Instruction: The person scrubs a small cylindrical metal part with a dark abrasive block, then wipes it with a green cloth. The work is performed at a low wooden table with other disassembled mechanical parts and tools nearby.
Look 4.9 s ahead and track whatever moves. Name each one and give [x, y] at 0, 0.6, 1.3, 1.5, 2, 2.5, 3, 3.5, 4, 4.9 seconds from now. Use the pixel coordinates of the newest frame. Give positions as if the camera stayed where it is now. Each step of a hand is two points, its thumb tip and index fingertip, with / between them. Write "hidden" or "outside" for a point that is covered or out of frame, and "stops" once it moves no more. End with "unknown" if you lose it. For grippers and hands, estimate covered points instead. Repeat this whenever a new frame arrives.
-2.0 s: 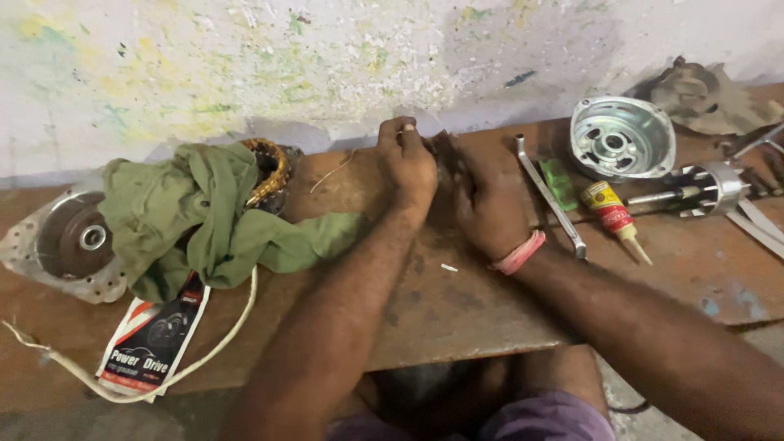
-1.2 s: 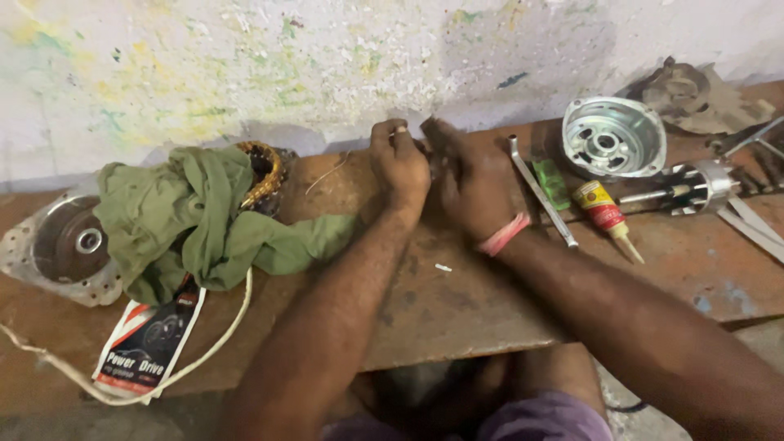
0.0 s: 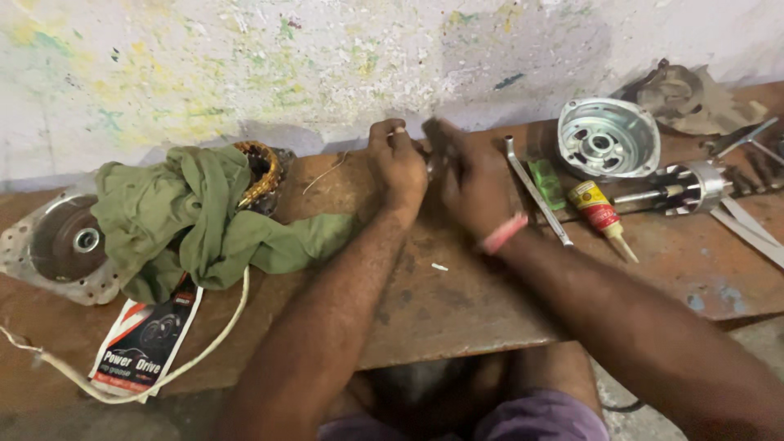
small rusty cylindrical metal part: [428, 162] [421, 167] [425, 177] [429, 170] [435, 165] [430, 160] [425, 156] [424, 166] [408, 182] [422, 182]
dark flat abrasive block: [436, 135] [438, 138] [444, 147] [450, 140] [449, 141] [438, 158] [435, 135] [455, 139] [461, 146] hidden
left hand: [400, 128]/[403, 122] [404, 126]/[411, 128] [416, 143]/[410, 128] [419, 140]/[407, 121] [418, 141]/[405, 121] [405, 128]/[395, 117] [400, 131]/[397, 122] [423, 182]/[416, 157] [431, 200]/[404, 154] [431, 194]/[421, 147]
right hand: [453, 164]/[443, 125] [465, 161]/[456, 126] [451, 171]/[446, 146] [454, 165]/[451, 133] [458, 163]/[455, 131] [446, 170]/[437, 135] [447, 165]/[444, 127] [435, 167]/[454, 162] [460, 164]/[456, 129] [435, 201]/[426, 165]

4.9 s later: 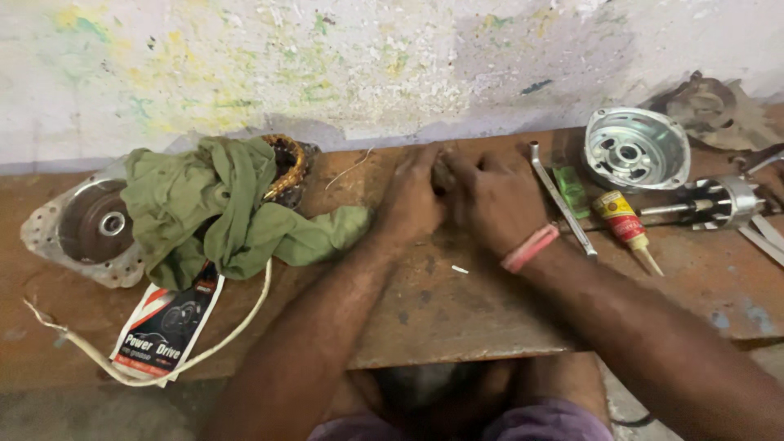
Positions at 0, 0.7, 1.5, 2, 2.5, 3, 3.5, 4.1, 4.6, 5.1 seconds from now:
small rusty cylindrical metal part: [441, 178] [437, 175] [431, 175] [425, 175] [428, 180] [430, 179] [432, 179] [440, 185] [435, 180] [433, 174]
dark flat abrasive block: hidden hidden [496, 186] [500, 216] stops
small green sandpaper piece: [570, 192] [570, 192] hidden hidden hidden [456, 163] [489, 150] [447, 170] [451, 146] [459, 162]
silver wrench: [561, 202] [561, 202] [562, 202] [563, 202] [544, 202] hidden hidden [544, 206] stops
left hand: [450, 190]/[442, 143] [447, 186]/[441, 134] [455, 197]/[434, 138] [450, 207]/[427, 133] [398, 132]/[393, 119] [450, 172]/[456, 178] [452, 210]/[417, 138] [449, 204]/[438, 163] [457, 199]/[444, 157] [456, 193]/[440, 155]
right hand: [455, 197]/[448, 160] [462, 196]/[446, 165] [488, 183]/[495, 169] [553, 158]/[564, 163] [544, 153]/[564, 149] [470, 191]/[469, 172] [487, 158]/[491, 145] [454, 171]/[471, 172] [445, 154]/[463, 157] [447, 167]/[458, 166]

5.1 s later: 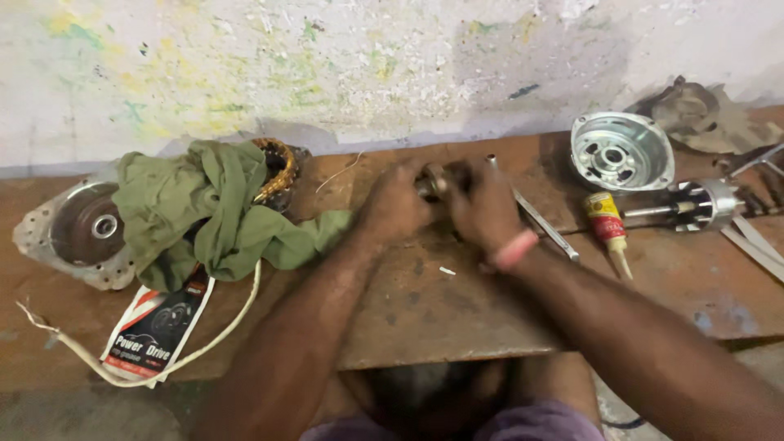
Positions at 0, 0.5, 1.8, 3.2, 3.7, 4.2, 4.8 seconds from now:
small green sandpaper piece: [454, 172] [456, 173] [452, 169] [452, 171] [444, 156] [442, 152] [464, 154]
left hand: [451, 201]/[437, 165] [449, 200]/[436, 175] [452, 203]/[449, 155] [450, 204]/[438, 167] [456, 207]/[439, 167] [454, 212]/[436, 165] [459, 219]/[447, 159]
right hand: [443, 176]/[455, 175] [443, 187]/[451, 180] [443, 170]/[450, 164] [442, 180]/[457, 178] [434, 163]/[455, 163] [432, 159]/[455, 163] [467, 160]/[472, 155]

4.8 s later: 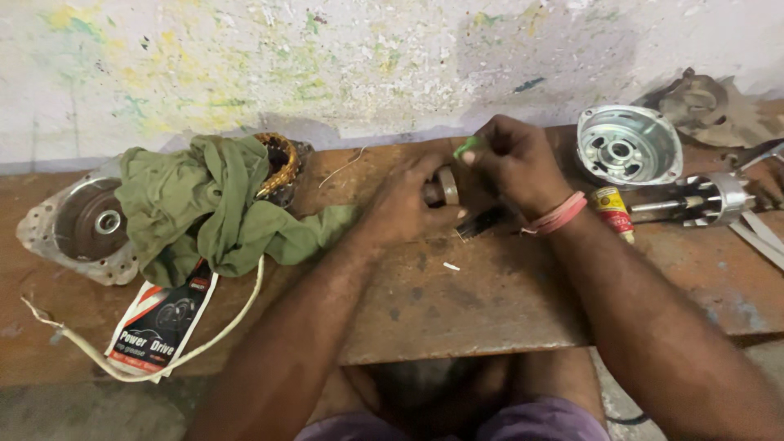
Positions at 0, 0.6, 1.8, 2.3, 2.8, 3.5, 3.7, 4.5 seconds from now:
small rusty cylindrical metal part: [441, 189] [434, 186] stops
small green sandpaper piece: [467, 148] [442, 171] [443, 169] [444, 172] [445, 161] [437, 167] [442, 151] [447, 162]
left hand: [462, 216]/[449, 154] [437, 197]/[435, 155] [446, 201]/[434, 155] [446, 200]/[434, 154] [449, 197]/[435, 153] [446, 200]/[434, 158] [453, 201]/[438, 158] [448, 205]/[436, 161]
right hand: [469, 155]/[474, 149] [440, 179]/[459, 180] [436, 172]/[451, 172] [437, 178]/[456, 181] [437, 166]/[454, 172] [437, 170]/[448, 168] [429, 153]/[445, 155] [439, 173]/[452, 171]

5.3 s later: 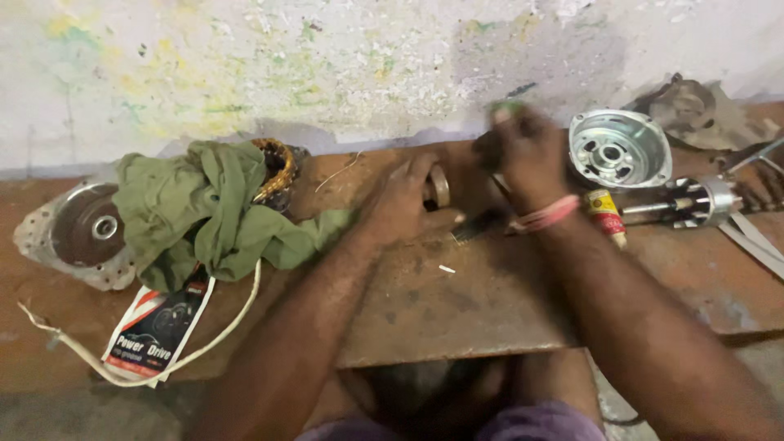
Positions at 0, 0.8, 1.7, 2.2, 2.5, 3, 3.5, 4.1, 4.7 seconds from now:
small green sandpaper piece: [503, 110] [449, 174] [450, 172] [449, 159] [445, 172] [449, 168] [449, 154] [455, 152] [455, 148]
olive green cloth: [208, 213] [208, 213] [208, 213] [208, 213] [208, 213] [208, 213] [208, 213] [208, 213] [316, 209]
left hand: [456, 218]/[436, 157] [451, 210]/[444, 152] [446, 201]/[440, 164] [440, 204]/[438, 155] [448, 201]/[438, 163] [447, 204]/[434, 163] [446, 202]/[438, 155] [318, 151]/[282, 108] [268, 139]/[273, 142]
right hand: [500, 112]/[492, 122] [442, 183]/[461, 182] [441, 170]/[458, 175] [443, 161]/[452, 161] [440, 177]/[448, 174] [442, 175]/[457, 174] [435, 162]/[450, 161] [448, 163]/[451, 168] [451, 159]/[454, 164]

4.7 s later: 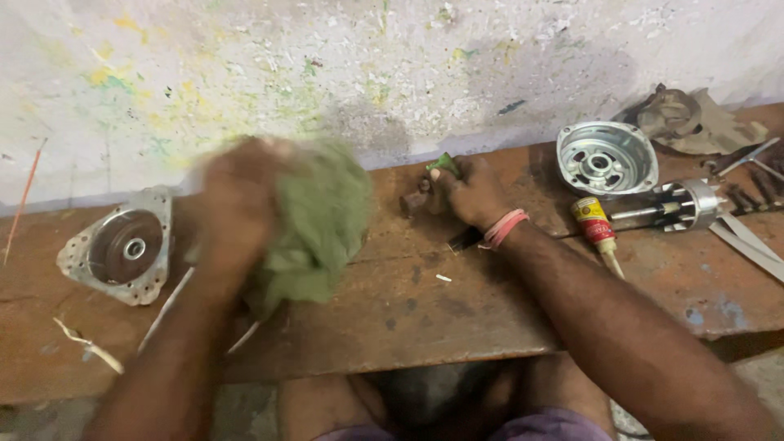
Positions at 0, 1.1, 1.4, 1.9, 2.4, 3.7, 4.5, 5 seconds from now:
small rusty cylindrical metal part: [418, 200] [418, 200] [429, 184] hidden hidden hidden hidden hidden
olive green cloth: [306, 223] [286, 239] stops
left hand: [266, 164]/[271, 166] [403, 141]/[410, 148] [421, 153]/[420, 173] [425, 160]/[417, 174] [428, 160]/[424, 173] stops

